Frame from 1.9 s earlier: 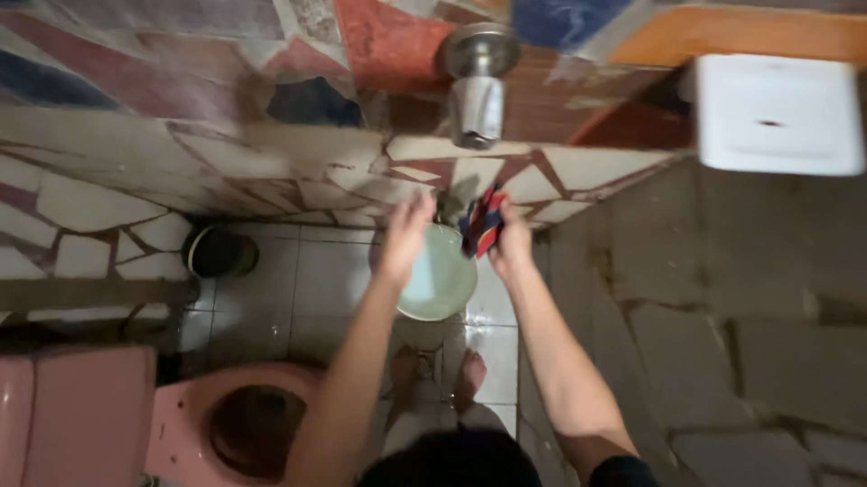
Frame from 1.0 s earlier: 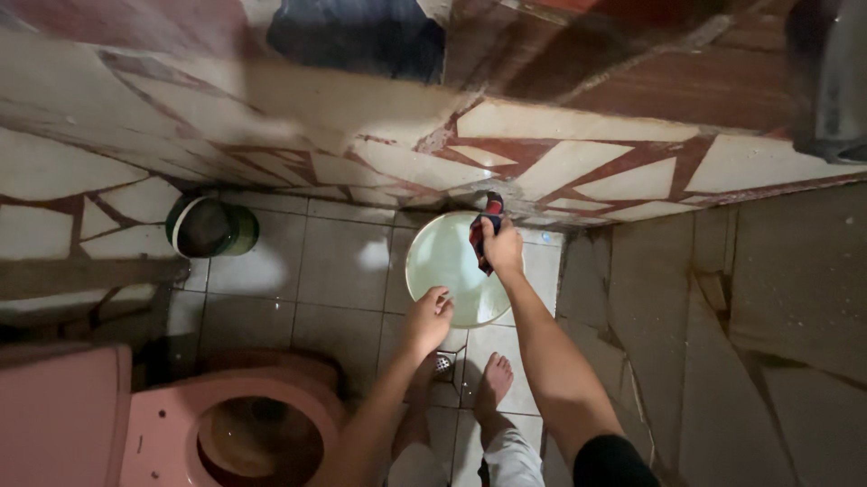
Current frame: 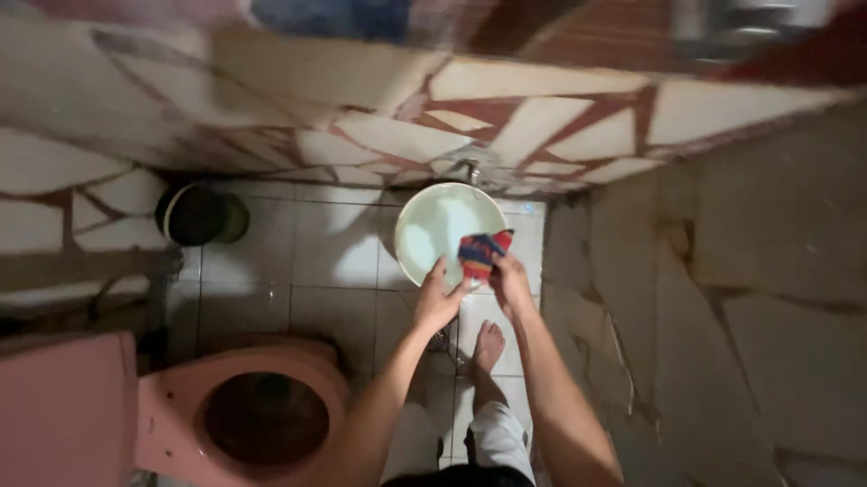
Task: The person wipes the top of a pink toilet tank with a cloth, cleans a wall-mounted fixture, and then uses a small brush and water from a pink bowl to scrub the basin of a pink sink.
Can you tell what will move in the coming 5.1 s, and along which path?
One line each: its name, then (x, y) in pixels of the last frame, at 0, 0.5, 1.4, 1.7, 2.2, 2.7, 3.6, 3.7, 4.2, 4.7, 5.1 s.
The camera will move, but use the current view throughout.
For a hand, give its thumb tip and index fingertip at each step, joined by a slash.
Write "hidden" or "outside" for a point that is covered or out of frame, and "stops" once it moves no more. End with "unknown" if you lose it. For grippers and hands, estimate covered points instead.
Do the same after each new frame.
red and blue striped cloth: (482, 254) (594, 400) outside outside outside outside outside outside outside stops
left hand: (466, 282)/(446, 258) (599, 404)/(600, 387) outside outside outside outside outside outside outside outside outside
right hand: (498, 253)/(488, 254) (653, 422)/(642, 393) outside outside outside outside outside outside outside outside outside

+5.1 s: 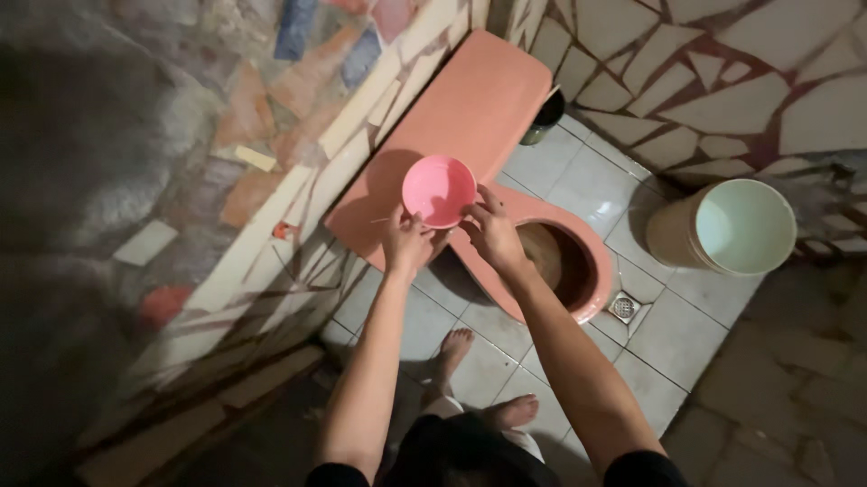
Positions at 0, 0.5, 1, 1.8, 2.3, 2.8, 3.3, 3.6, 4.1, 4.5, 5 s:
pink plastic bowl: (439, 191) (414, 176) stops
translucent round tub with white contents: outside outside outside outside outside outside (674, 241) (523, 148) (453, 121) (434, 113) (434, 113)
left hand: (420, 215)/(413, 202) (392, 205)/(373, 191) (698, 379)/(710, 345) outside outside outside (659, 291)/(649, 274) (525, 197)/(515, 171) (472, 170)/(460, 144) (604, 217)/(604, 190) outside
right hand: (467, 226)/(464, 212) (453, 208)/(445, 181) (714, 399)/(735, 387) outside outside outside (680, 296)/(686, 283) (540, 190)/(546, 181) (481, 155)/(479, 130) (608, 229)/(629, 205) outside

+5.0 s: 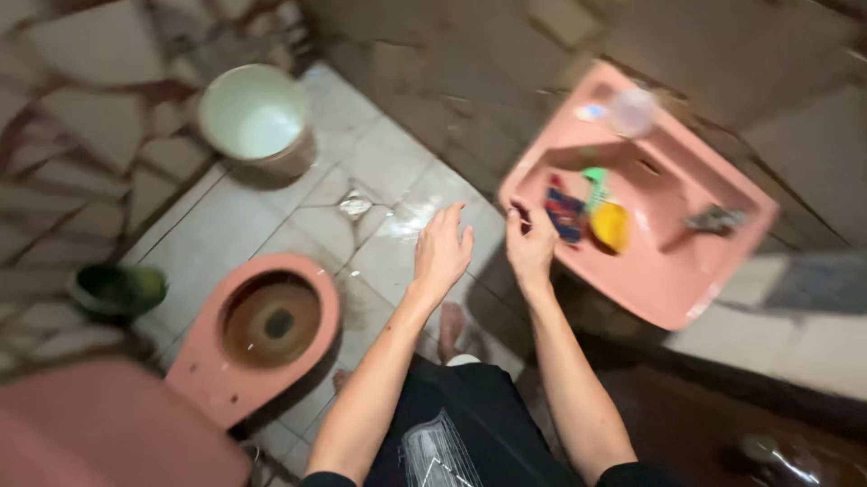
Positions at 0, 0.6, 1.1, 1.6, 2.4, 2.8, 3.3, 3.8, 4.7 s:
red and blue striped cloth: (564, 212) (562, 205) (567, 239) (566, 243) (298, 323) outside outside outside (82, 468)
green scrub brush: (593, 187) (593, 187) (592, 191) (588, 200) (270, 263) outside outside outside outside
round yellow sponge: (610, 226) (597, 208) (605, 224) (616, 236) (304, 259) (45, 442) outside outside outside
left hand: (468, 229)/(460, 203) (575, 227)/(560, 196) (575, 200)/(565, 199) (569, 201)/(563, 204) (263, 283)/(258, 281) outside outside outside (85, 459)/(74, 457)
right hand: (512, 212)/(515, 197) (577, 204)/(595, 202) (606, 225)/(621, 206) (621, 237)/(639, 215) (309, 253)/(300, 220) (45, 431)/(9, 413) outside outside (111, 481)/(64, 450)

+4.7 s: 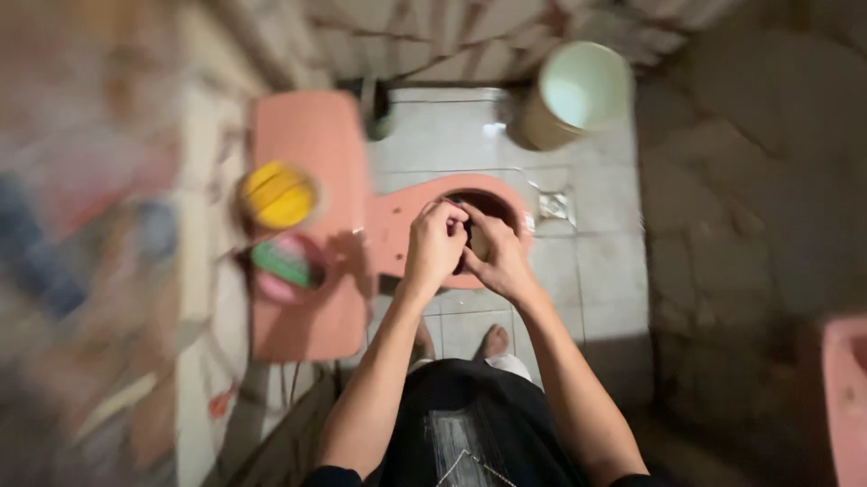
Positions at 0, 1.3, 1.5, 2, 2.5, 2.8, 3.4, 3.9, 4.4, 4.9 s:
red and blue striped cloth: (457, 227) (825, 319) (827, 305) (817, 283) (857, 291) (830, 287) (756, 277) (556, 319) (432, 353) (313, 384)
small clear plastic lid: outside outside outside outside outside outside outside (614, 331) (383, 387) (287, 321)
left hand: (459, 223)/(460, 216) outside outside outside outside outside (832, 311)/(842, 297) (597, 351)/(609, 340) (390, 397)/(382, 388) (283, 391)/(262, 391)
right hand: (464, 252)/(468, 207) outside outside outside outside outside outside (629, 344)/(620, 336) (423, 396)/(396, 393) (325, 325)/(296, 323)

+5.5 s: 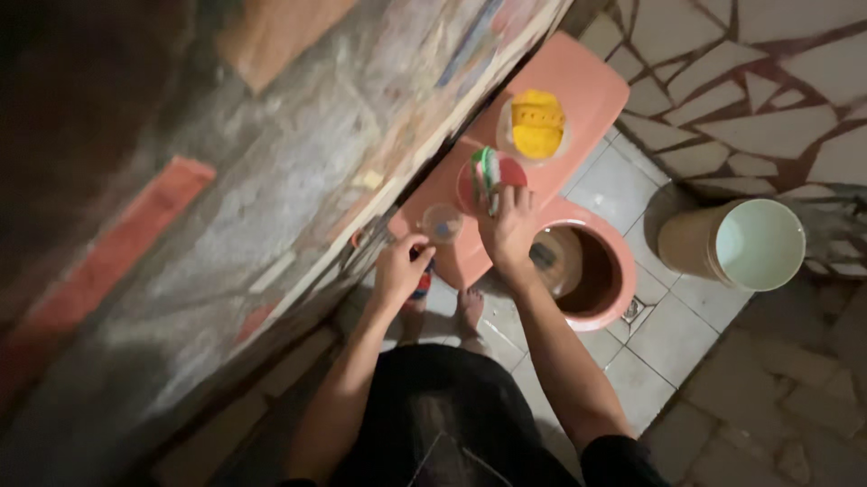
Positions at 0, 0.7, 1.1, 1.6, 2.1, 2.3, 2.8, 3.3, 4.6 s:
red and blue striped cloth: (421, 277) (430, 211) (435, 211) (444, 199) (453, 181) (459, 176) (473, 179) (473, 179) hidden
green scrub brush: (486, 179) (492, 170) (496, 166) (523, 173) (545, 195) (558, 202) (633, 285) (747, 397) (756, 327)
pink plastic bowl: (493, 181) (493, 181) (493, 181) (493, 181) (491, 185) (502, 197) (595, 255) (712, 358) (728, 248)
left hand: (432, 247)/(424, 238) (434, 192)/(428, 188) (441, 189)/(435, 185) (454, 178)/(446, 171) (468, 163)/(462, 155) (475, 159)/(472, 152) (542, 221)/(547, 205) (688, 332)/(687, 319) (717, 252)/(731, 237)
right hand: (478, 206)/(482, 190) (441, 190)/(471, 155) (459, 187)/(479, 163) (515, 179)/(529, 170) (516, 203)/(525, 193) (533, 210)/(538, 210) (614, 283)/(620, 286) (736, 392)/(731, 399) (760, 322)/(771, 318)

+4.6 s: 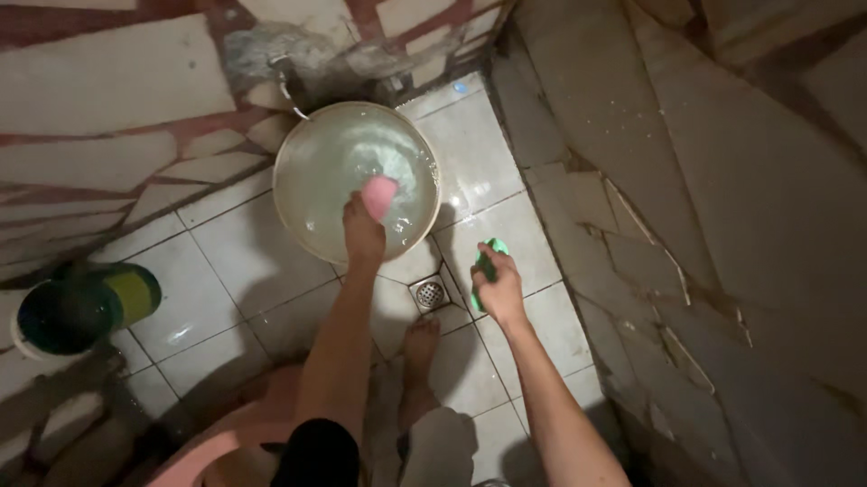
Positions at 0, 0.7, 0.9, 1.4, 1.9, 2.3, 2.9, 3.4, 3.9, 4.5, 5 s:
green scrub brush: (486, 271) outside outside outside outside outside outside outside outside outside outside
pink plastic bowl: (378, 198) (560, 478) outside outside outside outside hidden hidden outside outside outside
left hand: (373, 223)/(357, 193) (462, 412)/(468, 390) outside outside outside outside outside outside outside outside outside
right hand: (478, 271)/(485, 243) outside outside outside outside outside outside outside outside outside outside

